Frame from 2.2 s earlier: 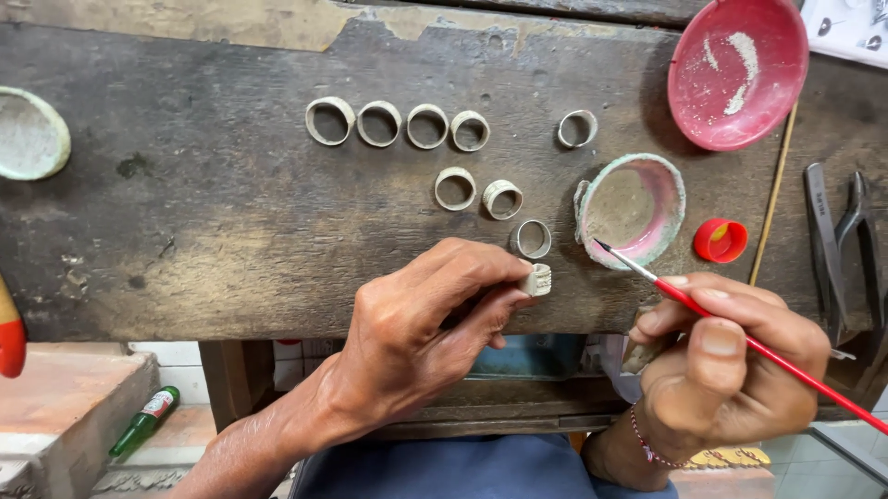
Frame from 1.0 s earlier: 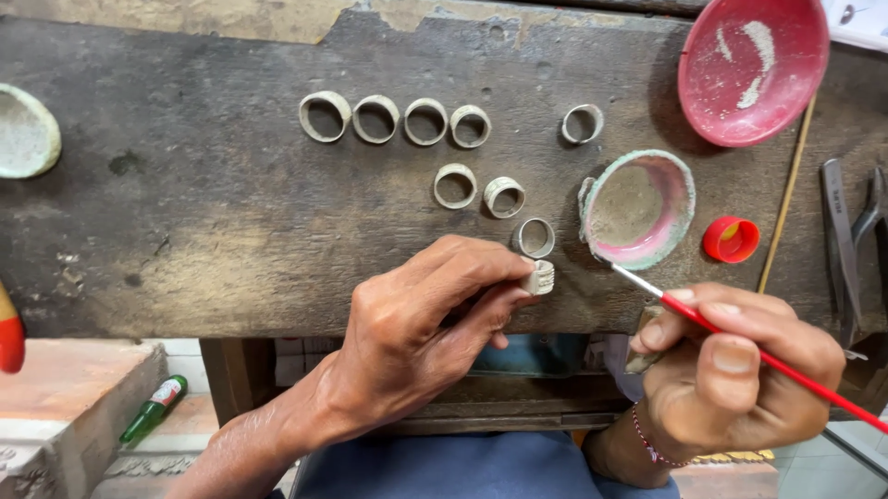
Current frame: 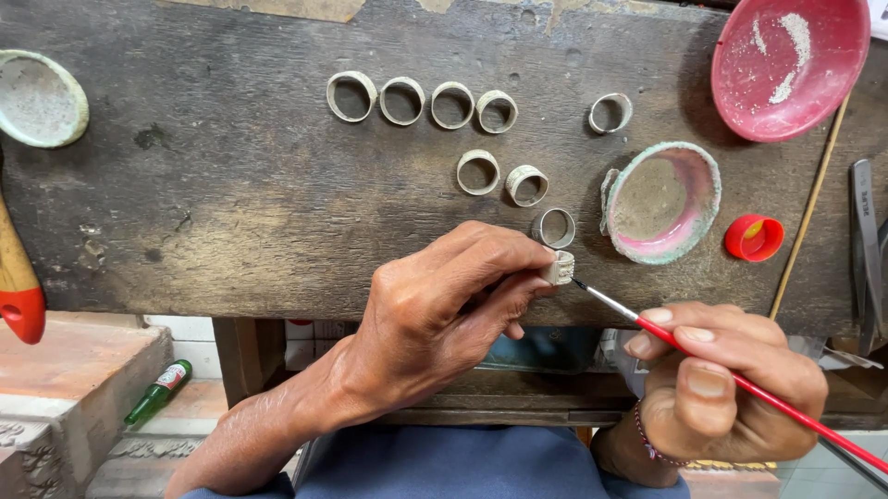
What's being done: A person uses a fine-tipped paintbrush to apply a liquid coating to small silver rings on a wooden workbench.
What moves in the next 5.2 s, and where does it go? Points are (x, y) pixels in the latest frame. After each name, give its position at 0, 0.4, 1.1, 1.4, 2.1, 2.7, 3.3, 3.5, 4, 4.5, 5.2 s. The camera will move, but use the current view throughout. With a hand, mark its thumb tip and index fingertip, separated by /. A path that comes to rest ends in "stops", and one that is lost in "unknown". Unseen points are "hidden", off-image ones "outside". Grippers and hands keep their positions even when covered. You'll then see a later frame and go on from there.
fine-tipped red paintbrush: (731, 377) (729, 377) (724, 378) (729, 380) (725, 377) (726, 380) (742, 375) (758, 347) (726, 362) (728, 364) (786, 297)
left hand: (540, 282)/(545, 271) (537, 283)/(546, 272) (540, 280)/(544, 271) (532, 280)/(549, 276) (530, 278)/(550, 273) (530, 281)/(549, 274) (536, 282)/(548, 274) (542, 286)/(545, 273) (540, 284)/(542, 270) (544, 285)/(546, 270) (535, 278)/(548, 248)
right hand: (706, 353)/(708, 345) (704, 354)/(703, 346) (696, 349)/(698, 344) (701, 356)/(705, 345) (695, 346)/(696, 343) (697, 357)/(704, 346) (728, 356)/(726, 346) (758, 339)/(749, 323) (707, 351)/(700, 332) (709, 352)/(701, 333) (766, 277)/(754, 265)

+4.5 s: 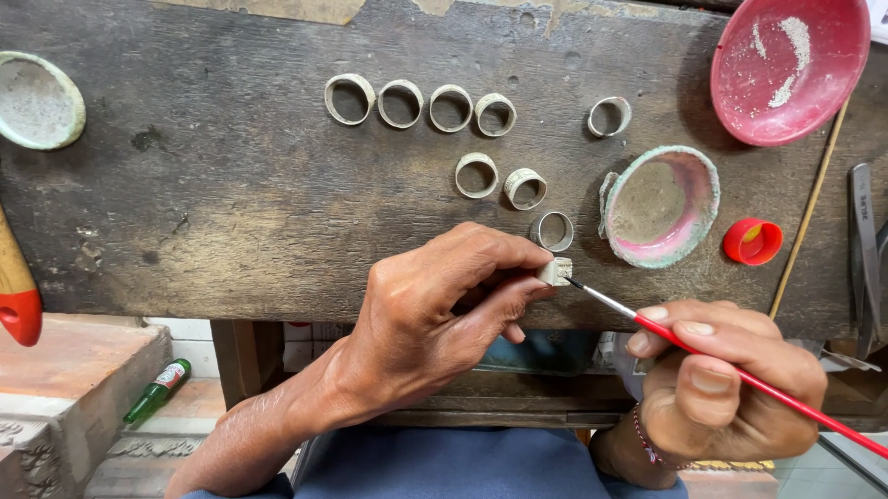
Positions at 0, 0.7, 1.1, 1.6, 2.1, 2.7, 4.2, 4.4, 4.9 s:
fine-tipped red paintbrush: (728, 367) (787, 301) (777, 297) (789, 315) (743, 387) (740, 386) stops
left hand: (544, 288)/(547, 273) (535, 281)/(549, 251) (535, 281)/(548, 250) (533, 276)/(546, 249) (541, 284)/(545, 267) stops
right hand: (709, 356)/(701, 336) (767, 281)/(754, 268) (756, 275)/(743, 268) (803, 312)/(773, 298) (717, 361)/(710, 344) (705, 357)/(700, 340) (712, 359)/(706, 342) (709, 353)/(702, 339) (706, 351)/(697, 336)

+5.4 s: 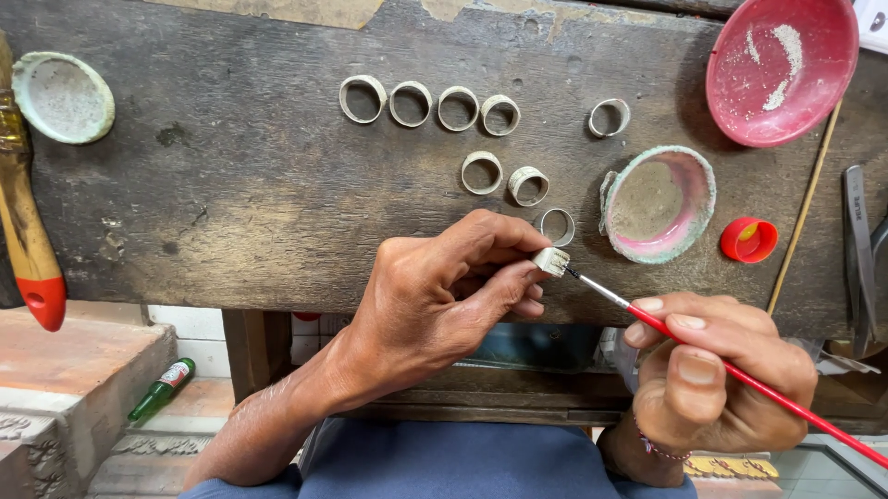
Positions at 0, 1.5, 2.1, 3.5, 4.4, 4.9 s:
fine-tipped red paintbrush: (728, 369) (766, 295) (747, 355) (720, 386) stops
right hand: (696, 341)/(693, 326) (747, 270)/(736, 262) (767, 361)/(751, 329) (687, 358)/(683, 339) (691, 363)/(687, 339) (697, 367)/(690, 342)

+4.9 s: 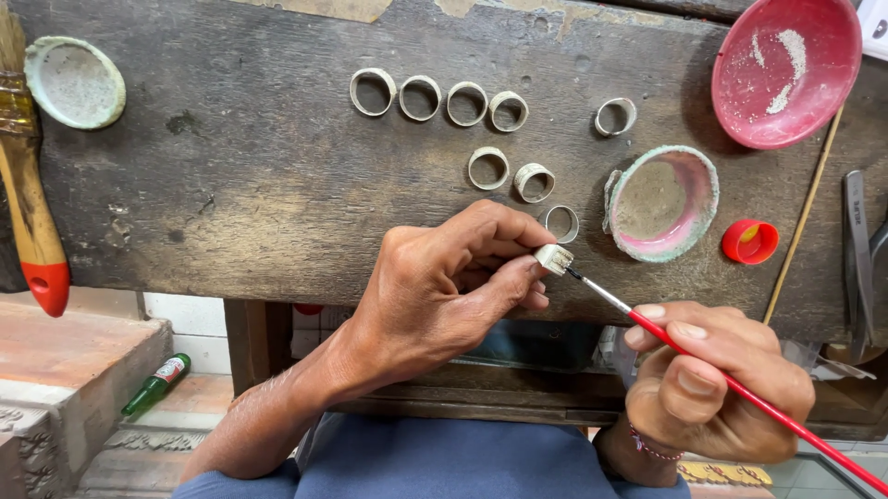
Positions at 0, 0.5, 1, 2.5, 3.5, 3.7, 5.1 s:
fine-tipped red paintbrush: (727, 380) (727, 378) (726, 378) (770, 311) (738, 375) (737, 372) (736, 362)
right hand: (701, 361)/(692, 338) (701, 360)/(695, 339) (702, 357)/(693, 337) (736, 280)/(737, 269) (714, 353)/(709, 337) (711, 351)/(708, 333) (709, 340)/(707, 327)

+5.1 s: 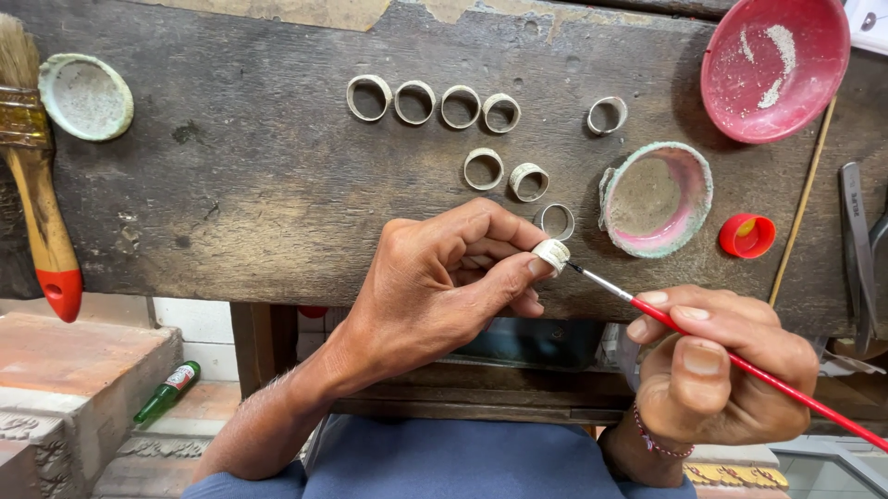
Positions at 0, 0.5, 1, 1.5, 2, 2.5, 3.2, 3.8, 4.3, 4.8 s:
fine-tipped red paintbrush: (728, 356) (727, 356) (725, 357) (721, 359) (716, 361) (759, 336) (765, 299) (760, 302) (719, 355) (717, 355)
left hand: (548, 264)/(547, 258) (548, 262)/(549, 256) (542, 261)/(548, 254) (536, 260)/(547, 247) (534, 261)/(549, 241) (528, 257)/(547, 237) (532, 262)/(543, 240) (521, 255)/(541, 237) stops
right hand: (700, 334)/(700, 322) (704, 337)/(698, 321) (704, 335)/(693, 322) (695, 339)/(689, 326) (686, 336)/(680, 323) (750, 321)/(738, 307) (729, 271)/(725, 258) (734, 274)/(727, 267) (707, 336)/(711, 327) (689, 329)/(685, 319)

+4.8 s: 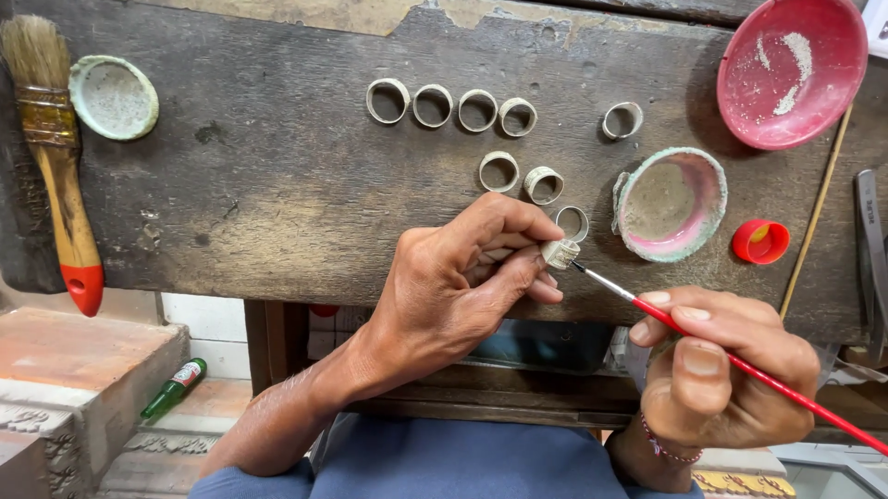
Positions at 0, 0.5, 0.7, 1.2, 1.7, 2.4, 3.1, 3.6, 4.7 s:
fine-tipped red paintbrush: (730, 359) (727, 357) (728, 355) (733, 360) (732, 362) (736, 361) (747, 363) (784, 309) (776, 299)
right hand: (702, 333)/(698, 323) (700, 333)/(699, 321) (701, 329)/(697, 319) (710, 337)/(709, 325) (702, 337)/(702, 324) (713, 339)/(710, 325) (735, 344)/(732, 333) (756, 284)/(749, 275) (752, 273)/(745, 264)

